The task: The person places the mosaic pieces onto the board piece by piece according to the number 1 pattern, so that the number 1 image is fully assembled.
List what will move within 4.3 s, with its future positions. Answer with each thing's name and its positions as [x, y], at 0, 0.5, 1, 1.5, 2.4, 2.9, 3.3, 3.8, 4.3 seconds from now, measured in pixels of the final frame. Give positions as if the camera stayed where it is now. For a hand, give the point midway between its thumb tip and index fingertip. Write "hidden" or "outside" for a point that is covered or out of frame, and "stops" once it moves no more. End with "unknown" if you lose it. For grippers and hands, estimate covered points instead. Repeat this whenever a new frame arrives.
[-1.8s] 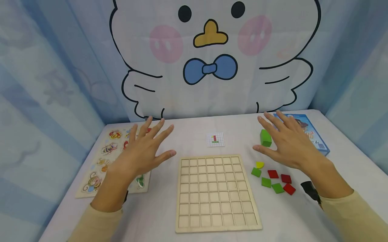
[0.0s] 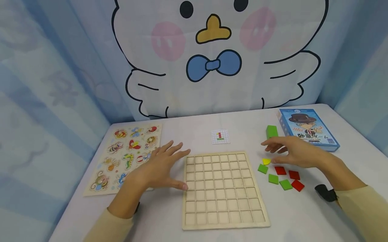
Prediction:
yellow quarter-circle mosaic tile: [266, 161] [266, 161] [266, 161] [267, 158] [253, 150] [245, 145] [232, 146] hidden hidden
left hand: [190, 168] [193, 174] [192, 176] unknown
right hand: [266, 154] [263, 159] [263, 162] [265, 160] [254, 149] [242, 148] [230, 149] [215, 154] [207, 161]

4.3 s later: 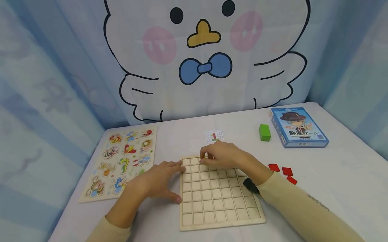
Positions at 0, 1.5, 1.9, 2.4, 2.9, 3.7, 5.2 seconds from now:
right hand: [202, 162] [202, 169] [204, 168] [214, 163] [229, 155] [259, 155] [287, 167]

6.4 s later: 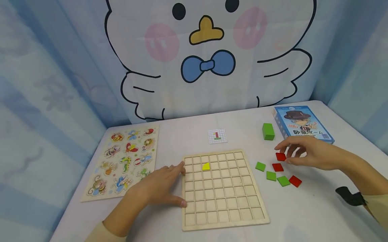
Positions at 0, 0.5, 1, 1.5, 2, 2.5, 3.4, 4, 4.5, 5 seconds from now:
red square mosaic tile: [281, 157] [264, 146] [248, 149] [235, 151] [223, 157] [217, 161] [215, 165] stops
right hand: [280, 156] [265, 147] [247, 148] [235, 150] [224, 156] [218, 159] [216, 162] [214, 160] [222, 153] [231, 155]

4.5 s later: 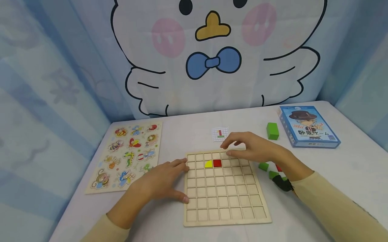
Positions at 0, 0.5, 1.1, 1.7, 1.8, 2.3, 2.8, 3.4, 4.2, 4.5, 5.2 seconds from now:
red square mosaic tile: [279, 168] [279, 168] [279, 168] [279, 168] [279, 168] [279, 168] [279, 168] [279, 168] [280, 165] [274, 154] [265, 145]
right hand: [225, 151] [234, 153] [249, 150] [268, 148] [270, 148] [277, 152] [283, 157] [282, 163] [277, 164] [273, 154] [266, 147]

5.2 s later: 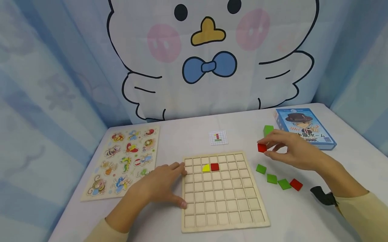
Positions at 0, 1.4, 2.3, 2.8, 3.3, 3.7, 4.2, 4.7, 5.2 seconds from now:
red square mosaic tile: [262, 148] [234, 154] [218, 168] [216, 173] stops
right hand: [263, 150] [233, 154] [218, 166] [216, 171] [216, 172] [221, 166] [234, 165] [246, 163] [259, 163]

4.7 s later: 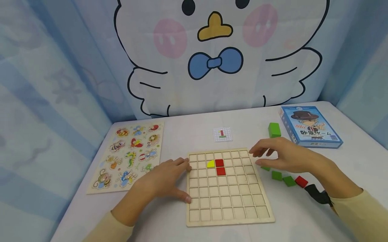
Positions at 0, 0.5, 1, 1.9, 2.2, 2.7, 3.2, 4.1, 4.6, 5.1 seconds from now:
red square mosaic tile: [301, 182] [301, 182] [301, 182] [301, 182] [301, 182] [301, 182] [301, 182] [294, 161] [279, 156] [259, 152]
right hand: [252, 160] [265, 159] [276, 163] [290, 169] [293, 171] [296, 176] [297, 177] [291, 159] [276, 153] [257, 150]

